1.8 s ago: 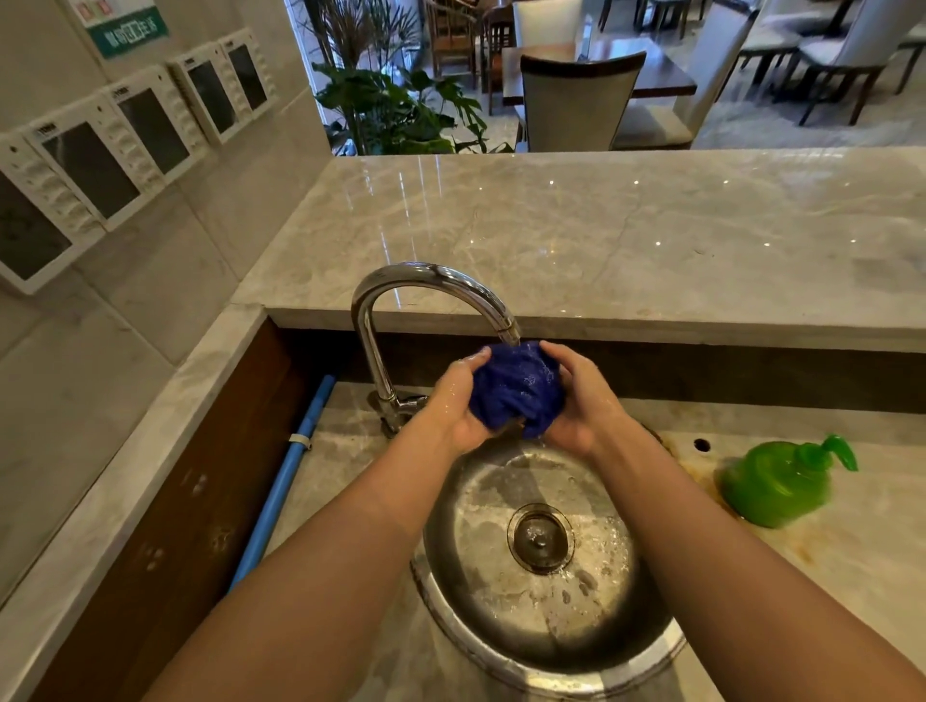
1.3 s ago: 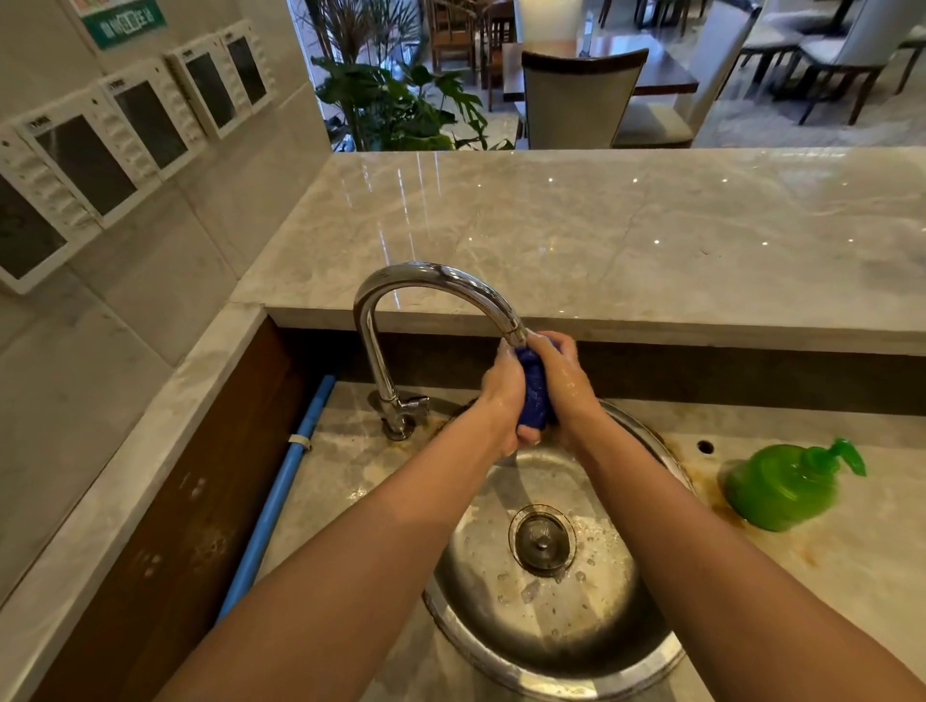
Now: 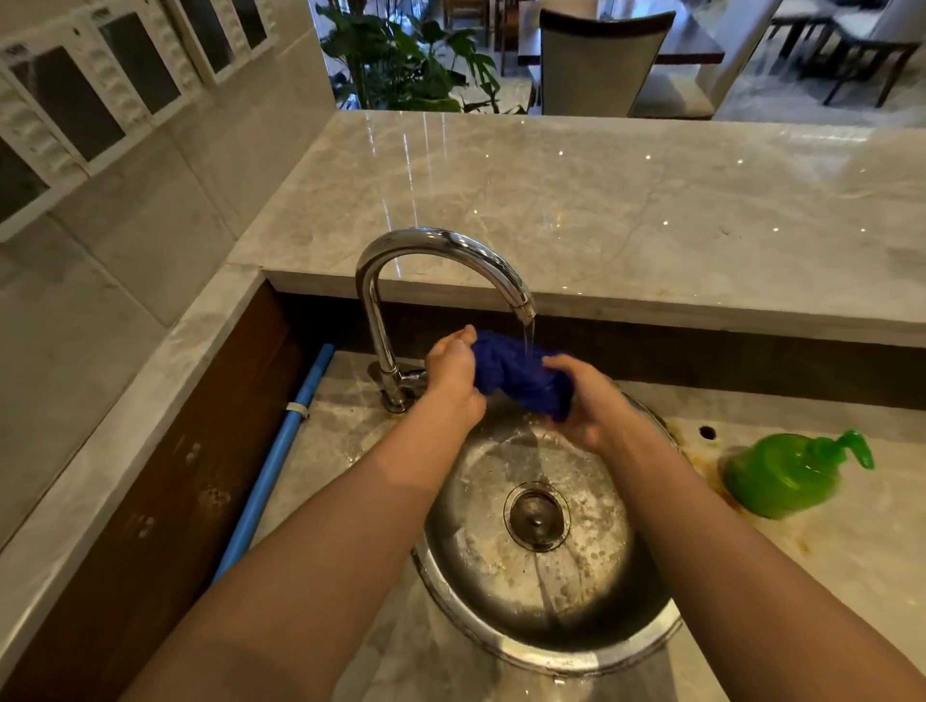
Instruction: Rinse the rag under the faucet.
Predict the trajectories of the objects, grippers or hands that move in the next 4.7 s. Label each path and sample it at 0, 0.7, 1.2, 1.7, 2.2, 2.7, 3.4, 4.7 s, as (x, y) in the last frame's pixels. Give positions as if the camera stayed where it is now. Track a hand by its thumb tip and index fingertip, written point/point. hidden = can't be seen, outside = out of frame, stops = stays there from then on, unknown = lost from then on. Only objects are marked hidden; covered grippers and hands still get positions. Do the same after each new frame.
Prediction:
blue rag: (521, 375) (525, 414) (536, 378) (534, 368) (536, 339) (532, 370) (533, 361) (527, 375)
left hand: (479, 334)/(479, 332) (513, 356)/(537, 365) (531, 327)/(553, 348) (515, 334)/(523, 346) (491, 315)/(529, 338) (519, 335)/(511, 385) (519, 326)/(514, 344) (500, 335)/(513, 336)
right hand: (534, 363)/(530, 367) (516, 327)/(513, 365) (534, 332)/(517, 349) (530, 317)/(512, 331) (535, 312)/(522, 324) (524, 328)/(525, 343) (553, 324)/(540, 333) (537, 321)/(520, 343)

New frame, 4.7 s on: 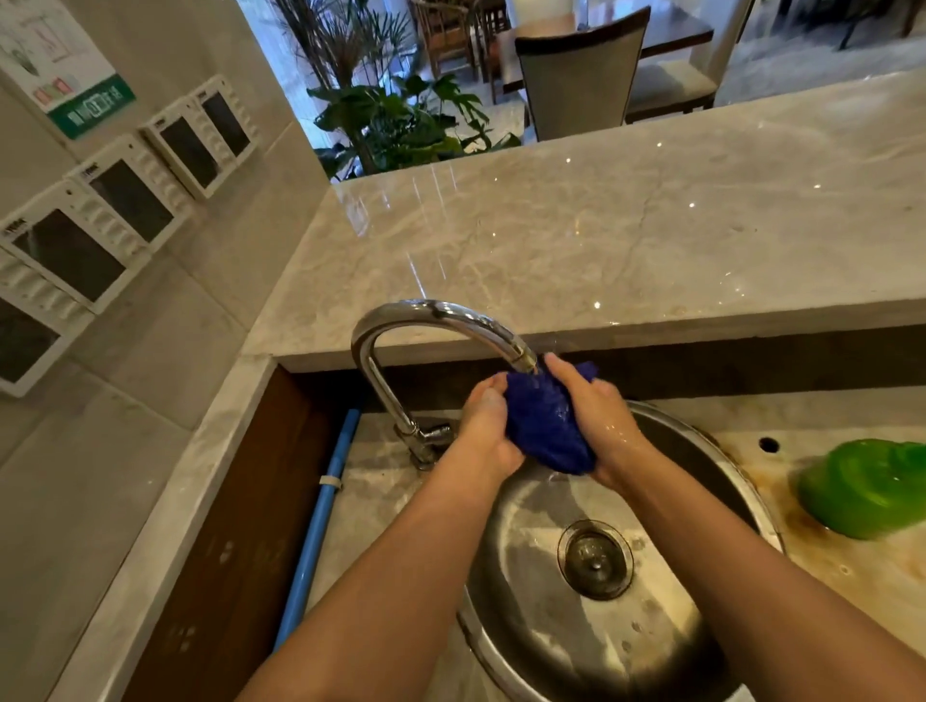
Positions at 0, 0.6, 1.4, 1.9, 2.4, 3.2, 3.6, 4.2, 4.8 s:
blue rag: (547, 418) (554, 397) (551, 436) (532, 422) (555, 411) (550, 397) (536, 417) (545, 410) (533, 431)
left hand: (513, 379)/(526, 376) (519, 366)/(546, 377) (542, 394)/(564, 407) (527, 383)/(554, 420) (515, 365)/(532, 393) (522, 358)/(529, 376) (502, 391)/(500, 391) (514, 367)/(514, 379) (511, 372)/(533, 385)
right hand: (544, 363)/(532, 386) (535, 381)/(531, 414) (567, 384)/(552, 400) (526, 376)/(525, 381) (545, 356)/(519, 371) (548, 355)/(527, 364) (544, 379)/(539, 371) (558, 398)/(556, 358) (528, 374)/(512, 398)

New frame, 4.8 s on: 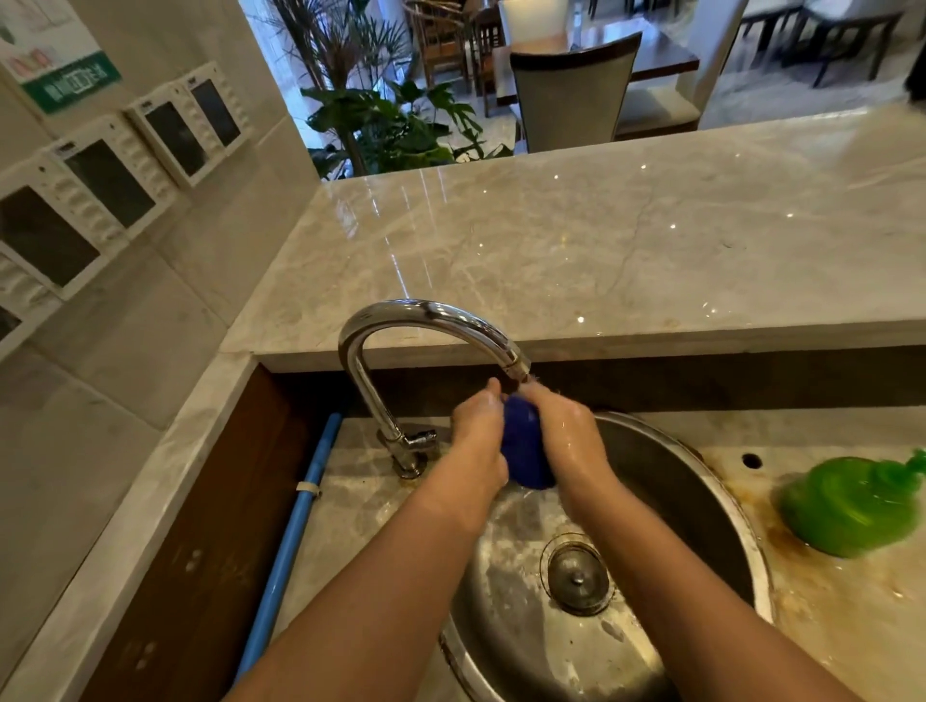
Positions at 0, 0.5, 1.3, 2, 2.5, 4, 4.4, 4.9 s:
blue rag: (524, 441) (530, 445) (535, 428) (543, 423) (525, 443) (533, 440) (529, 443) (527, 429)
left hand: (503, 380)/(524, 395) (524, 399)/(540, 410) (521, 380)/(531, 385) (521, 377)/(520, 368) (488, 378)/(479, 362) (428, 436)/(435, 416) (443, 448)/(448, 430) (443, 487)/(447, 461)
right hand: (522, 382)/(504, 407) (531, 371)/(524, 412) (530, 390)/(519, 392) (578, 382)/(562, 401) (538, 426)/(526, 404) (544, 395)/(507, 415) (536, 401)/(507, 417) (538, 388)/(506, 400)

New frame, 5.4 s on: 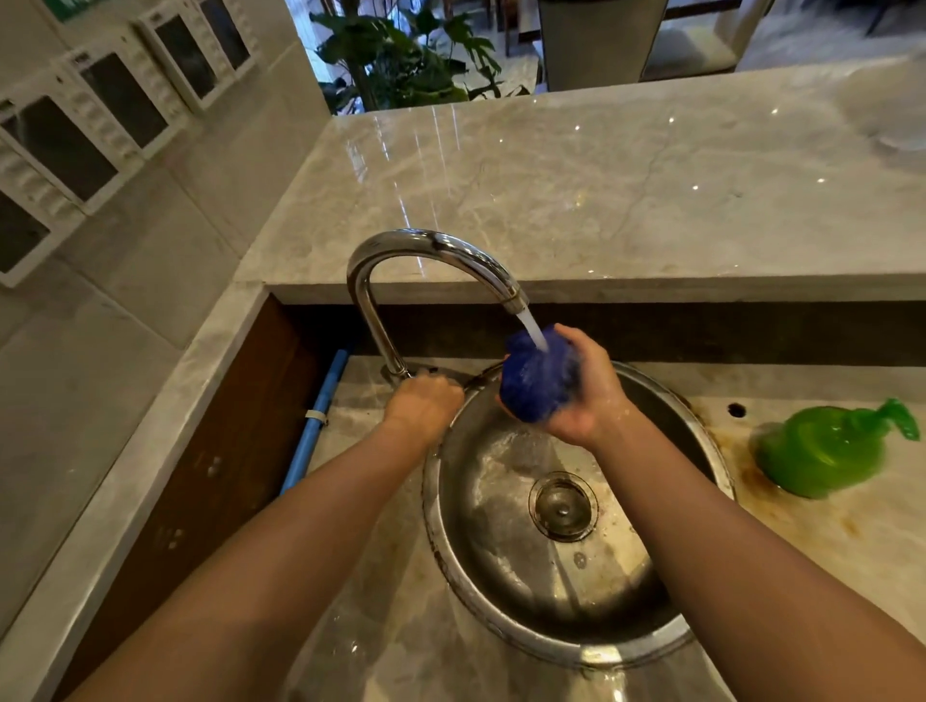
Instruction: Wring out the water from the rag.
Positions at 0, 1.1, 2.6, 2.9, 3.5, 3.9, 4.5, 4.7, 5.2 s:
blue rag: (538, 375) (552, 373) (573, 401) (606, 408) (599, 433) (566, 425) (564, 451) (589, 473) (587, 448)
left hand: (436, 415)/(441, 399) (542, 344)/(573, 370) (619, 416)/(618, 409) (659, 472)/(657, 468) (594, 498)/(585, 494) (544, 433)/(537, 437) (548, 483)/(534, 477) (628, 514)/(587, 535) (603, 520)/(575, 516)
right hand: (543, 332)/(517, 345) (540, 330)/(541, 321) (566, 341)/(553, 355) (551, 391)/(517, 387) (585, 329)/(582, 390) unknown

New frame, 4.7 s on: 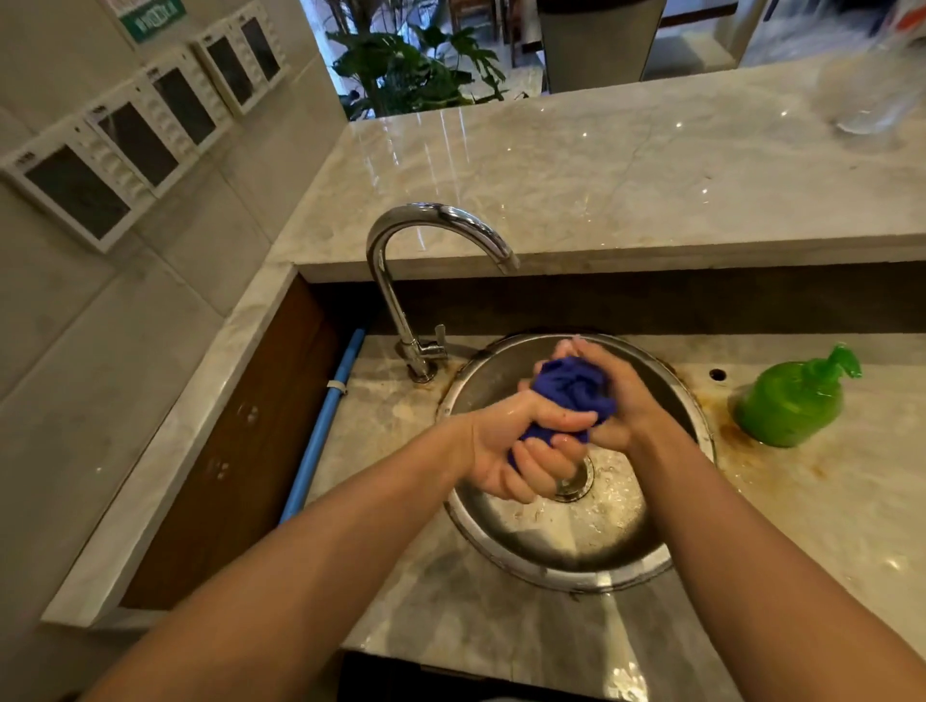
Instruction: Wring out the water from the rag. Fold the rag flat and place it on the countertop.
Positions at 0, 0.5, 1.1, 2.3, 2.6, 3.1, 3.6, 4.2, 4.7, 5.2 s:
blue rag: (567, 398) (566, 378) (545, 398) (519, 367) (477, 406) (458, 440) (662, 539) outside outside outside
left hand: (599, 428)/(564, 444) (580, 438)/(555, 431) (542, 441)/(538, 434) (519, 419)/(507, 399) (446, 402)/(460, 397) (382, 455)/(394, 425) (632, 615)/(602, 561) outside outside outside
right hand: (555, 338)/(549, 362) (551, 294)/(542, 328) (564, 358)/(546, 369) (534, 297)/(491, 333) (481, 310)/(472, 380) (481, 456)/(461, 422) (625, 453)/(633, 497) outside outside outside

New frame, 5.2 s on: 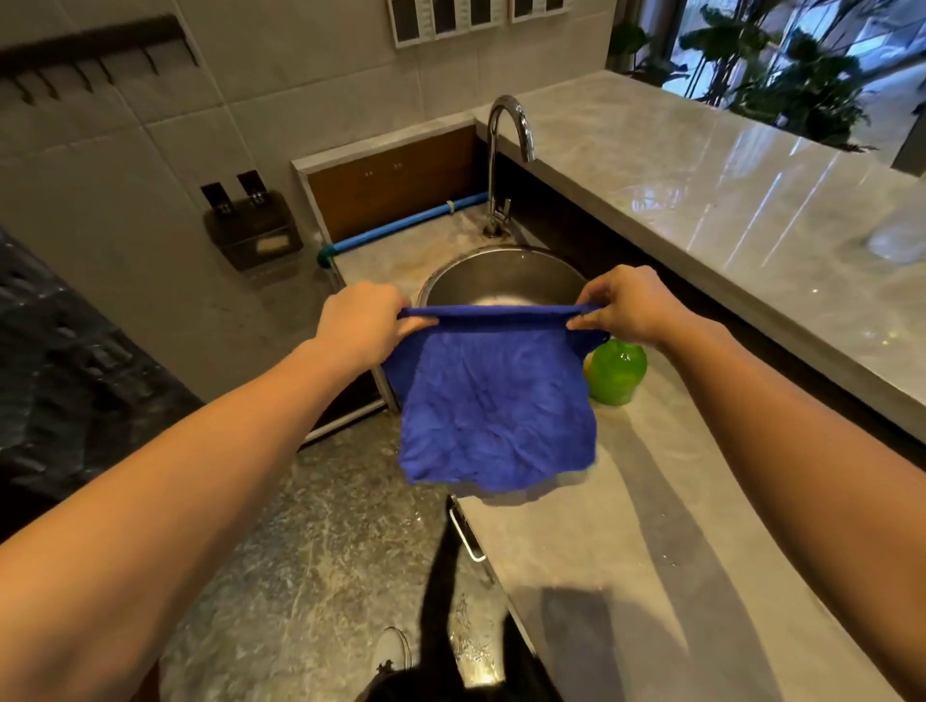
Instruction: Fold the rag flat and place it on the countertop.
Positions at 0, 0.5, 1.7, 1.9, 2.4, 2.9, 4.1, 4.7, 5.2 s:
blue rag: (498, 394) (519, 411) (515, 450) (512, 442) (504, 400) (500, 408) (526, 435) (492, 446) (484, 456)
left hand: (439, 317)/(402, 333) (461, 447)/(439, 446) (436, 516)/(438, 522) (435, 495)/(437, 501) (432, 376)/(434, 375) (483, 428)/(463, 397) (508, 457)/(489, 449) (474, 419)/(494, 437) (456, 460)/(442, 443)
right hand: (567, 324)/(574, 318) (605, 417)/(621, 429) (610, 522)/(606, 517) (605, 494)/(605, 495) (573, 358)/(572, 357) (505, 407)/(518, 382) (599, 404)/(598, 404) (494, 474)/(490, 471) (521, 456)/(509, 448)

